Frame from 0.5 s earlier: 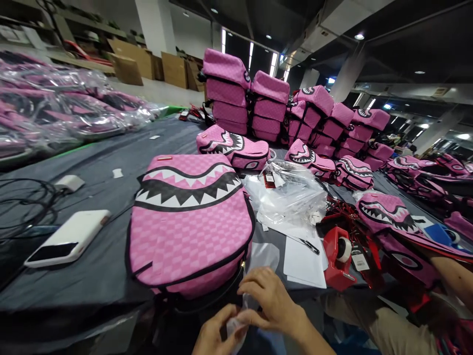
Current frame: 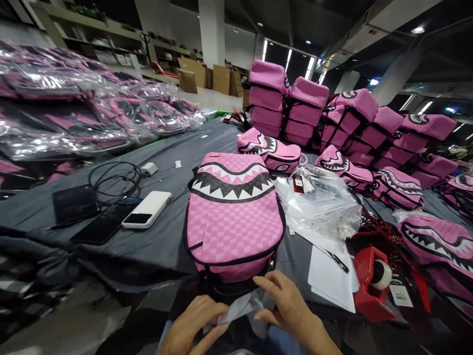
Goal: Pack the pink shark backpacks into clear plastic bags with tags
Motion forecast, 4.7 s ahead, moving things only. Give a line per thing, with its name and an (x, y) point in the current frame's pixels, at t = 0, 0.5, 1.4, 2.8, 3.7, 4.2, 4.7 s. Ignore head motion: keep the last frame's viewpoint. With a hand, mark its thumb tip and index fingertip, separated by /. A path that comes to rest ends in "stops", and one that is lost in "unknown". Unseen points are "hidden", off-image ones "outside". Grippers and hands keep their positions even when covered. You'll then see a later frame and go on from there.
pink shark backpack: (234, 212) (234, 212) (234, 212) (234, 212) (229, 200) (227, 183) (224, 193)
translucent plastic wrap sheet: (240, 309) (235, 333) (244, 308) (231, 288) (240, 269) (230, 224) (220, 258)
right hand: (251, 319)/(253, 285) (254, 313)/(255, 318) (266, 285)/(251, 283) (262, 278)/(262, 275) (263, 270)/(263, 261) (254, 229)/(256, 222) (245, 255)/(246, 248)

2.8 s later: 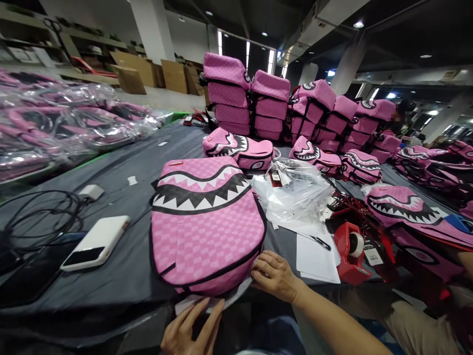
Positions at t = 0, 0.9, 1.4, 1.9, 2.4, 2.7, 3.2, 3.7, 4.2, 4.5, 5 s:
pink shark backpack: (207, 222) (199, 209) (191, 192) (191, 203) (210, 214) (214, 218) (210, 220) stops
translucent plastic wrap sheet: (218, 300) (222, 278) (197, 236) (194, 274) (232, 277) (235, 288) (234, 293) (239, 293) (235, 296) (233, 302) (249, 284)
left hand: (211, 312)/(220, 304) (191, 284)/(197, 279) (149, 237)/(166, 231) (146, 280)/(167, 266) (202, 297)/(212, 288) (220, 308)/(217, 300) (212, 302)/(218, 286) unknown
right hand: (249, 280)/(250, 276) (247, 272)/(246, 263) (227, 234)/(227, 227) (225, 263)/(224, 256) (256, 255)/(246, 262) (257, 276)/(248, 269) (249, 277)/(254, 274) (248, 279)/(252, 276) (253, 274)/(254, 277) (257, 282)/(257, 285) (255, 274)/(257, 274)

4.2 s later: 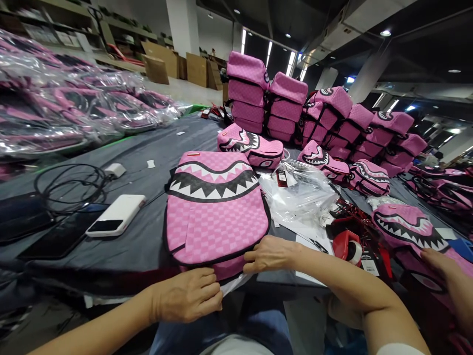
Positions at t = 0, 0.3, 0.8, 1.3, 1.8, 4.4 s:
translucent plastic wrap sheet: (233, 283) (231, 288) (247, 275) (248, 277) (250, 272) (255, 261)
left hand: (220, 297)/(218, 300) (210, 310)/(221, 305) (245, 281)/(241, 294) (242, 284)/(241, 289) (243, 285)/(239, 291) (250, 283)/(239, 285)
right hand: (252, 266)/(252, 269) (255, 274)/(254, 277) (254, 267)/(256, 267) (256, 257)/(256, 260) (259, 250)/(262, 259) (337, 285)/(327, 296)

